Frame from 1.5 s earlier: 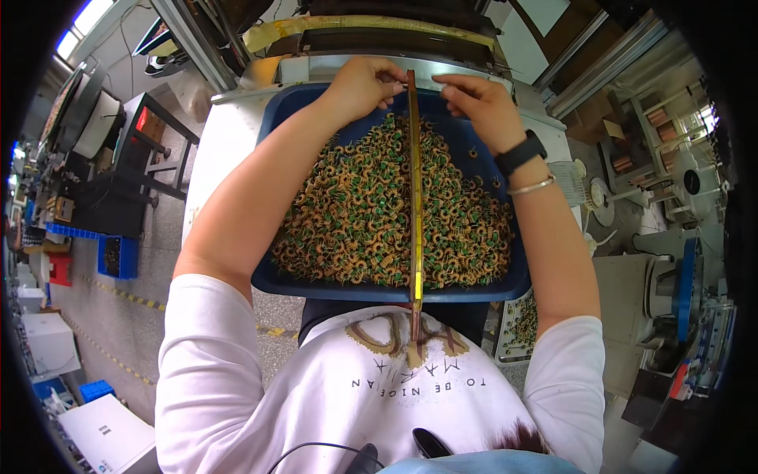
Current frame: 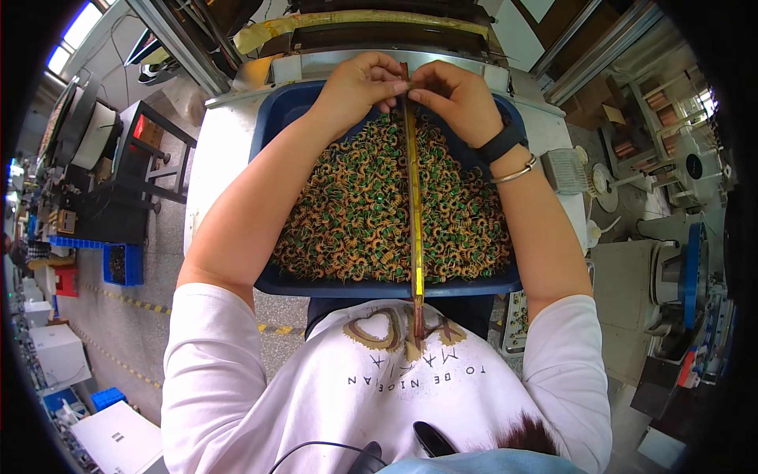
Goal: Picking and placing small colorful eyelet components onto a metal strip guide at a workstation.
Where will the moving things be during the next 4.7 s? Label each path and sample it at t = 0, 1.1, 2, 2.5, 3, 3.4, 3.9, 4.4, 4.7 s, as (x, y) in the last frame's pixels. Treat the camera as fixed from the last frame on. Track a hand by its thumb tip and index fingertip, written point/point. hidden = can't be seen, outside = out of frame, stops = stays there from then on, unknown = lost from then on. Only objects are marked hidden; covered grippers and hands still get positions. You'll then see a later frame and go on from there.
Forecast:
left hand: (401, 85)/(406, 74) (380, 108)/(386, 104) (385, 108)/(397, 103) (382, 98)/(396, 88) (395, 112)/(419, 87) (387, 112)/(396, 93) (370, 109)/(376, 100) (371, 112)/(376, 103) (381, 129)/(398, 123)
right hand: (417, 93)/(417, 80) (431, 111)/(431, 103) (418, 116)/(419, 110) (427, 109)/(427, 94) (422, 124)/(423, 115) (434, 106)/(434, 93) (459, 117)/(446, 108) (460, 122)/(456, 112) (435, 127)/(432, 116)

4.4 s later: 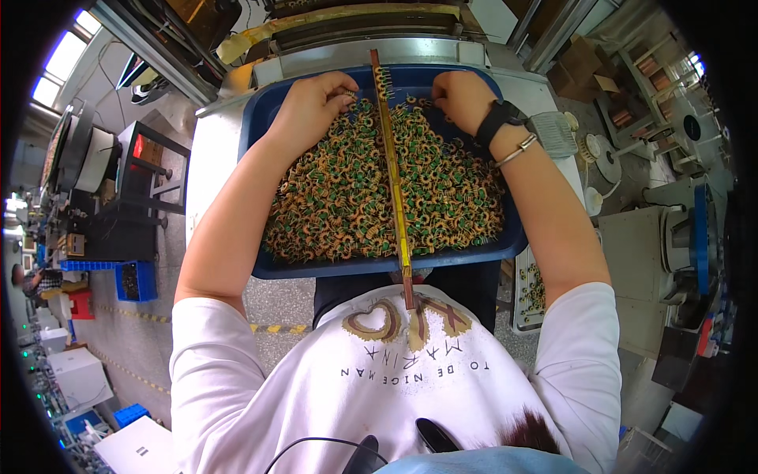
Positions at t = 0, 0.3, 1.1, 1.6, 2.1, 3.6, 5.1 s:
small copper-wound ring with green wire: hidden (401, 105) (385, 105) hidden hidden hidden hidden
left hand: (347, 100)/(351, 92) (357, 114)/(373, 106) (373, 108)/(377, 84) (376, 115)/(392, 89) (354, 109)/(365, 95) (383, 135)/(388, 114) (337, 99)/(337, 91)
right hand: (439, 99)/(433, 90) (409, 105)/(406, 95) (393, 113)/(396, 98) (400, 122)/(396, 110) (431, 93)/(428, 82) (397, 138)/(401, 125) (432, 102)/(430, 92)

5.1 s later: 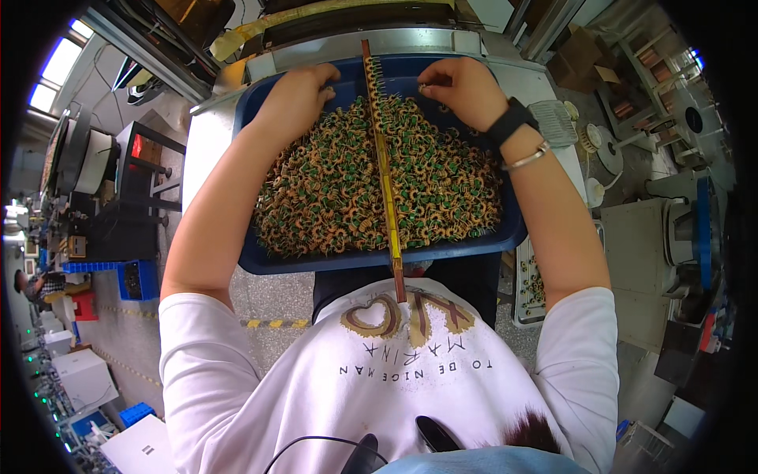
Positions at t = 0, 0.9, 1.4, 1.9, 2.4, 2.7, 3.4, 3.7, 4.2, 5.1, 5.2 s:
small copper-wound ring with green wire: hidden hidden (434, 111) (440, 109) (444, 108) (436, 114) (388, 174) (383, 160) hidden hidden hidden
left hand: (329, 92)/(329, 85) (360, 141)/(365, 127) (371, 154)/(387, 119) (346, 112)/(351, 77) (331, 85)/(326, 85) (325, 96)/(325, 89) (361, 185)/(374, 165) (355, 177)/(369, 162) (368, 170)/(390, 141) (285, 126)/(295, 107) (282, 126)/(290, 110)
right hand: (425, 92)/(424, 82) (394, 143)/(400, 125) (405, 167)/(405, 156) (442, 124)/(435, 106) (453, 109)/(441, 95) (443, 119)/(439, 109) (398, 178)/(400, 166) (397, 165)/(399, 153) (403, 191)/(408, 179) (461, 123)/(453, 111) (460, 128)/(451, 118)

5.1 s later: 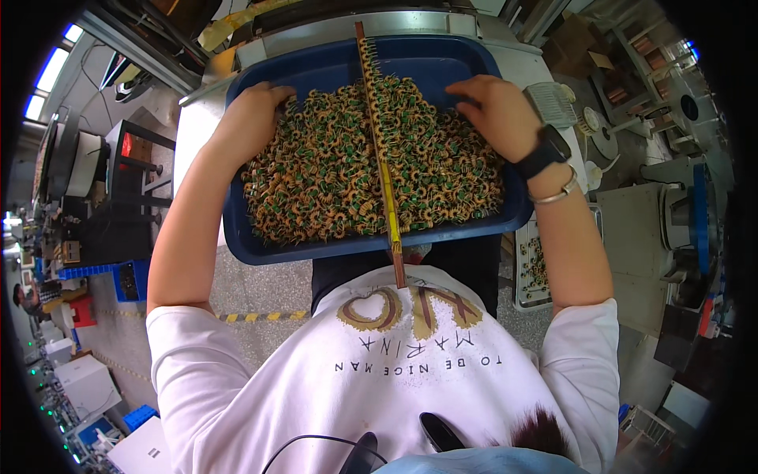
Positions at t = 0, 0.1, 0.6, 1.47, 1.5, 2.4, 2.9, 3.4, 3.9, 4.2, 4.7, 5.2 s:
small copper-wound ring with green wire: (470, 113) (470, 113) (470, 113) (470, 113) (470, 113) (470, 113) (475, 109) (472, 104) (392, 212) (386, 199) hidden hidden
left hand: (278, 110)/(289, 91) (275, 110)/(283, 94) (282, 109)/(287, 90) (348, 169)/(373, 151) (349, 166)/(371, 146) (364, 173)/(386, 140) (336, 166)/(352, 154) (312, 133)/(321, 122) (347, 206)/(376, 188) (358, 220)/(379, 195) (378, 231)/(385, 196) (379, 223)/(398, 182)
right hand: (461, 104)/(453, 91) (459, 109)/(450, 99) (443, 136)/(437, 127) (403, 175)/(405, 159) (406, 175)/(408, 158) (413, 188)/(413, 175) (489, 109)/(476, 99) (481, 109)/(479, 99) (407, 215)/(408, 202) (399, 204)/(401, 192) (406, 223)/(407, 204) (411, 225)/(414, 213)

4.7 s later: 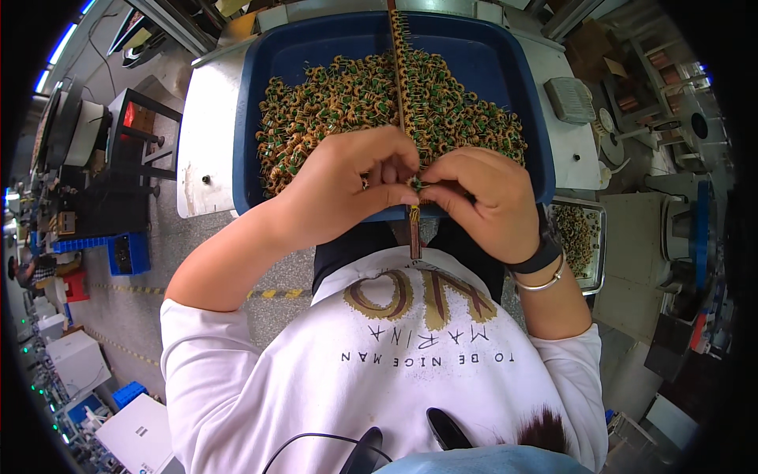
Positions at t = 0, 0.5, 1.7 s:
left hand: (403, 201)/(412, 165) (400, 194)/(425, 153) (365, 112)/(373, 95)
right hand: (434, 194)/(437, 174) (436, 198)/(440, 186) (502, 120)/(504, 110)

